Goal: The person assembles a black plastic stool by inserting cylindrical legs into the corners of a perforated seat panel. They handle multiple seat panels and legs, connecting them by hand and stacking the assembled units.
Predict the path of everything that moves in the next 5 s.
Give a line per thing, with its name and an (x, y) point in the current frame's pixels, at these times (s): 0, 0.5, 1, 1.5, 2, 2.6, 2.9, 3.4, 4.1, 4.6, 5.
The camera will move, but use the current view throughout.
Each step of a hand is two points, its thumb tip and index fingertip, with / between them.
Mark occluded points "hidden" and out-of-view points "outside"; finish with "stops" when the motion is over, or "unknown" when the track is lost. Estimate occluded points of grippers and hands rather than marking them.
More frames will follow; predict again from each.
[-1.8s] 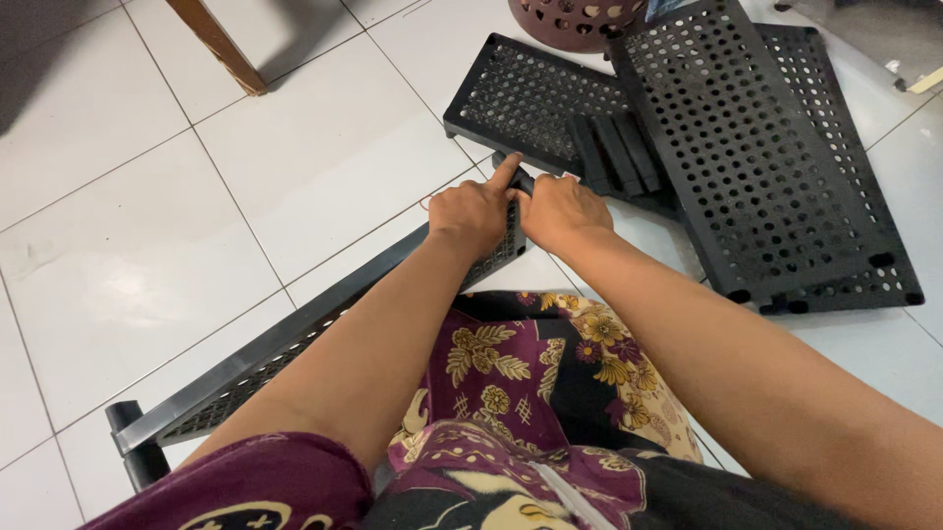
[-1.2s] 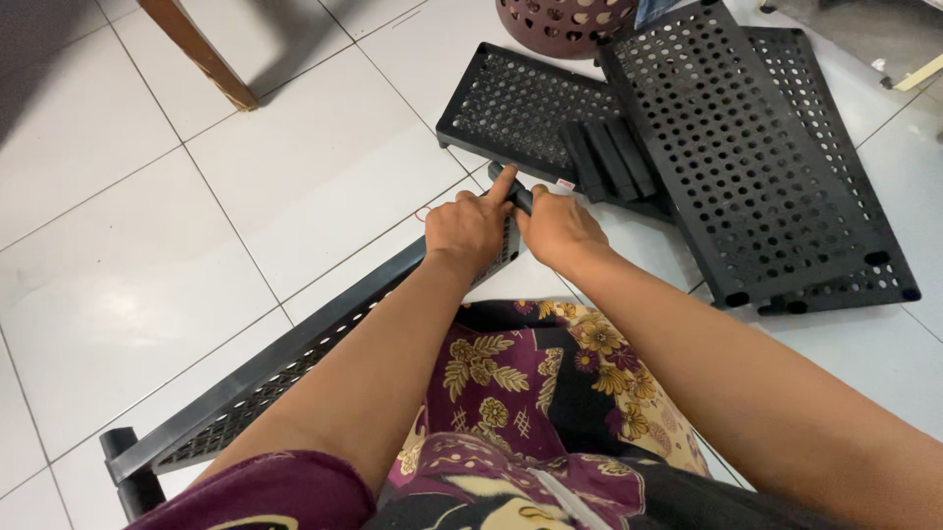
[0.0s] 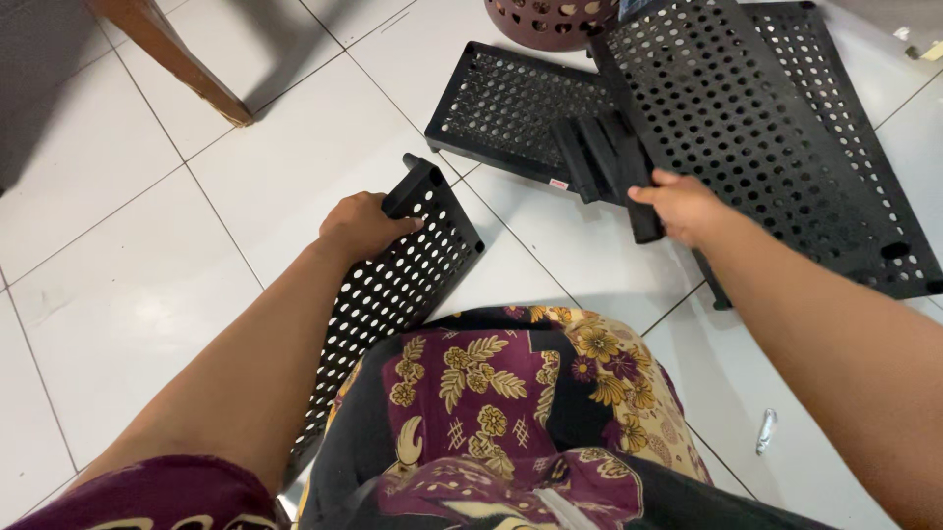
black perforated panel: (361, 309) (344, 277) (415, 267) (383, 218) (276, 163) (323, 295) (347, 329) (311, 329) (303, 335) (304, 321) (300, 323)
black plastic tube leg: (638, 194) (624, 166) stops
black plastic tube leg: hidden (136, 336) (176, 258) (72, 25) (322, 107) (540, 178) (557, 232) (533, 197) (532, 193) (594, 242) (612, 176)
black plastic tube leg: hidden (242, 356) (241, 338) (72, 222) (293, 245) (520, 269) (533, 285) (528, 268) stops
left hand: (421, 224)/(397, 225) (514, 257)/(496, 228) (284, 237)/(230, 284) (288, 235)/(336, 239) (153, 39)/(167, 66) (382, 235)/(357, 219) (404, 275)/(381, 249) (499, 203)/(517, 158) (492, 198)/(509, 156) (485, 204)/(486, 141) (486, 206)/(468, 143)
right hand: (634, 191)/(649, 180) (543, 257)/(520, 191) (590, 274)/(565, 250) (587, 267)/(560, 248) (518, 229)/(528, 188) (515, 195)/(544, 152) (526, 217)/(545, 189) (514, 198)/(532, 182) (506, 195)/(539, 198) (588, 228)/(585, 221) (624, 157)/(629, 132)

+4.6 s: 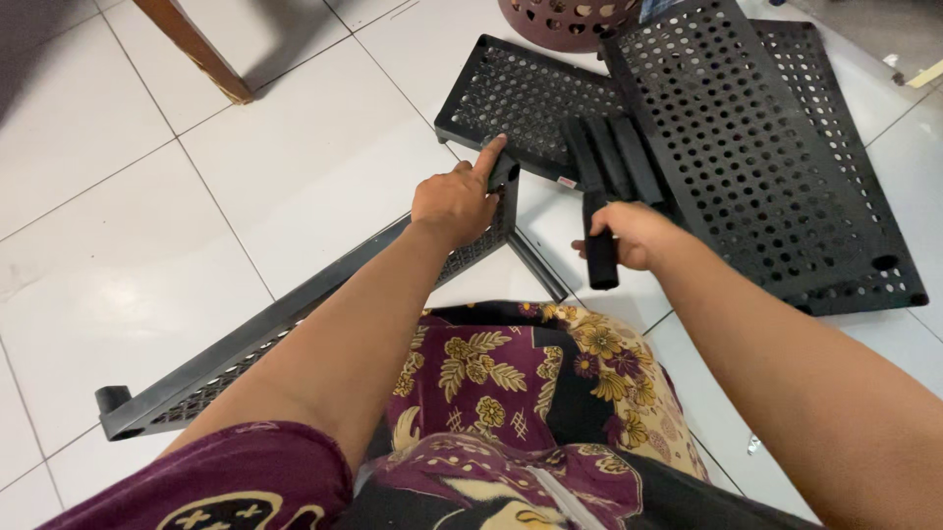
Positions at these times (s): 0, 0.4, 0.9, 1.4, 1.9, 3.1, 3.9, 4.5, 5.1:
black perforated panel: (302, 317) (297, 319) (380, 280) (385, 266) (327, 263) (338, 197) (375, 160) (398, 143) (394, 158)
black plastic tube leg: (600, 240) (619, 173) (593, 241) stops
black plastic tube leg: (538, 265) (533, 267) (546, 242) (549, 247) (554, 233) (501, 233) (437, 254) (444, 263) (460, 264)
left hand: (494, 199)/(497, 133) (495, 201)/(477, 134) (480, 145)/(448, 86) (487, 144)/(456, 89) (487, 179)/(526, 113) (434, 209)/(400, 174) (360, 274)/(327, 231) (372, 224)/(369, 241) (373, 232)/(353, 233)
right hand: (595, 226)/(592, 219) (635, 153)/(640, 128) (537, 252)/(545, 223) (533, 242)/(552, 237) (533, 227)/(559, 214) (448, 191)/(453, 192) (386, 280)/(392, 252) (392, 272)/(399, 253) (394, 282)/(431, 262)

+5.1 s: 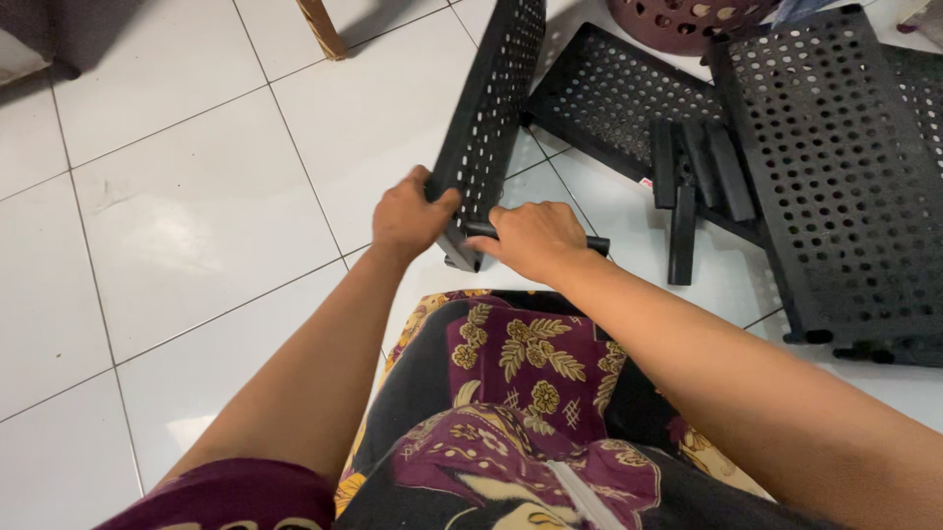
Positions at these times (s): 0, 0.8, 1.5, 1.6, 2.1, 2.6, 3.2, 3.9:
black perforated panel: (489, 118) (384, 152) (414, 265) (438, 248) (499, 239) (490, 232) (475, 214) (466, 217)
black plastic tube leg: (538, 238) (605, 227) (629, 236) (635, 250) (676, 269) (694, 286) (668, 229) (672, 246)
left hand: (453, 191)/(430, 189) (239, 212)/(256, 201) (219, 201)/(233, 211) (267, 169)/(282, 185) (415, 236)/(382, 210) (405, 268)/(408, 274) (480, 294)/(473, 269) (499, 284)/(483, 249)
right hand: (468, 244)/(506, 232) (587, 210)/(587, 208) (609, 212)/(616, 220) (620, 227)/(629, 232) (661, 242)/(667, 242) (682, 282)/(689, 277) (666, 233)/(677, 220) (681, 237)/(696, 224)

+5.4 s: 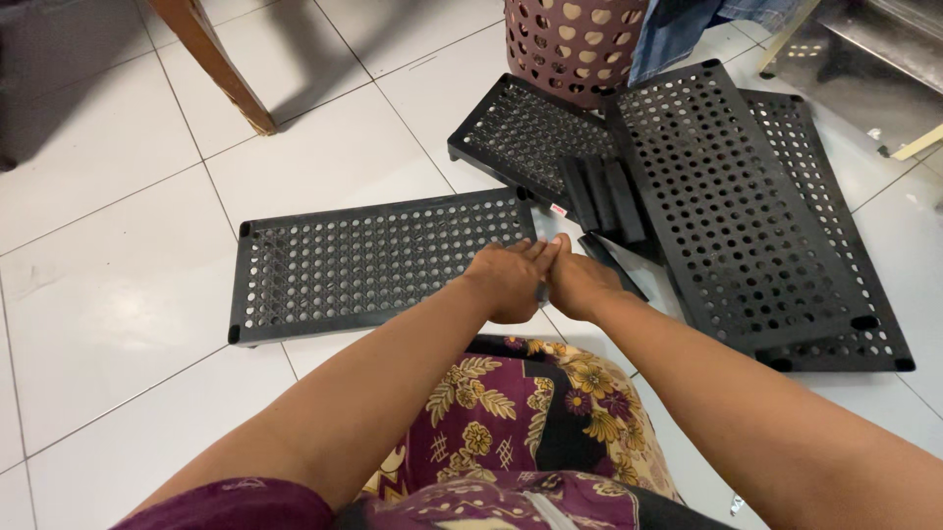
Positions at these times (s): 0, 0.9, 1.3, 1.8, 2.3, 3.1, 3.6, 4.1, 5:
black perforated panel: (386, 265) (386, 265) (386, 265) (399, 251) (421, 285) (435, 290) stops
black plastic tube leg: (613, 265) (598, 246) (611, 259) (606, 275) (615, 291) (606, 226) (597, 210) (595, 203) (590, 193)
black plastic tube leg: (545, 280) (550, 264) (550, 264) (551, 264) (598, 312) (609, 329) stops
left hand: (533, 296)/(555, 240) (508, 268)/(514, 221) (530, 259)/(523, 245) (563, 275)/(553, 249) (603, 327)/(596, 297) (544, 287)/(538, 242) (561, 252)/(556, 210) (586, 238)/(601, 169) (577, 287)/(600, 197)
right hand: (546, 272)/(564, 251) (607, 269)/(604, 240) (632, 302)/(623, 280) (622, 310)/(618, 317) (634, 291)/(627, 283) (619, 209)/(628, 182) (610, 186)/(623, 159) (576, 211)/(592, 184) (601, 212)/(621, 156)

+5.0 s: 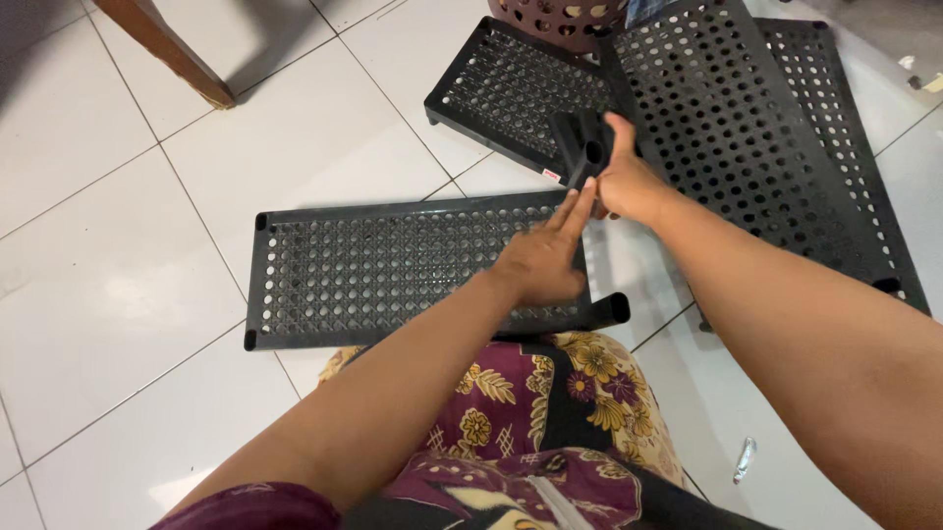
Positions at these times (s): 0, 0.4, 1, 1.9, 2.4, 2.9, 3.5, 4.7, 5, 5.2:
black plastic tube leg: hidden (627, 156) (655, 134) (415, 214) (204, 248) (228, 243) (229, 236) (236, 219) stops
left hand: (577, 278)/(599, 178) (618, 343)/(649, 292) (620, 329)/(624, 297) (425, 258)/(398, 193) (178, 244)/(148, 236) (206, 240)/(181, 227) (211, 241)/(174, 203) (223, 247)/(195, 194) (230, 251)/(183, 195) (337, 251)/(317, 181)
right hand: (599, 188)/(619, 122) (626, 209)/(618, 194) (647, 167)/(639, 162) (399, 220)/(403, 209) (328, 244)/(318, 238) (343, 241)/(336, 240) (346, 240)/(340, 239) (354, 232)/(351, 234) (441, 195)/(436, 191) (556, 150)/(547, 150)

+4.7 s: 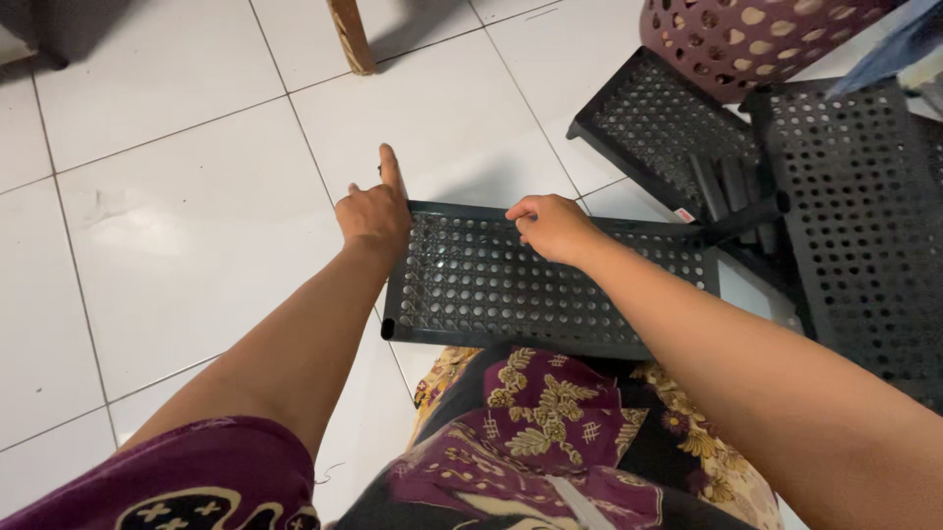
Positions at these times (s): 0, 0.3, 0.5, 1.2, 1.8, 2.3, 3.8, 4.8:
black plastic tube leg: hidden hidden hidden (779, 214) (787, 208) (851, 201) (609, 257) (459, 269)
left hand: (390, 204)/(380, 146) (409, 209)/(386, 145) (512, 235)/(519, 163) (706, 250)/(733, 203) (679, 245)/(695, 209) (673, 242)/(682, 202) (617, 247)/(599, 228) (458, 255)/(439, 247)
right hand: (522, 221)/(511, 222) (620, 206)/(611, 202) (746, 191)/(732, 189) (769, 260)/(783, 226) (765, 251)/(791, 232) (847, 238)/(836, 243) (777, 373)/(769, 358) (780, 391)/(773, 383)

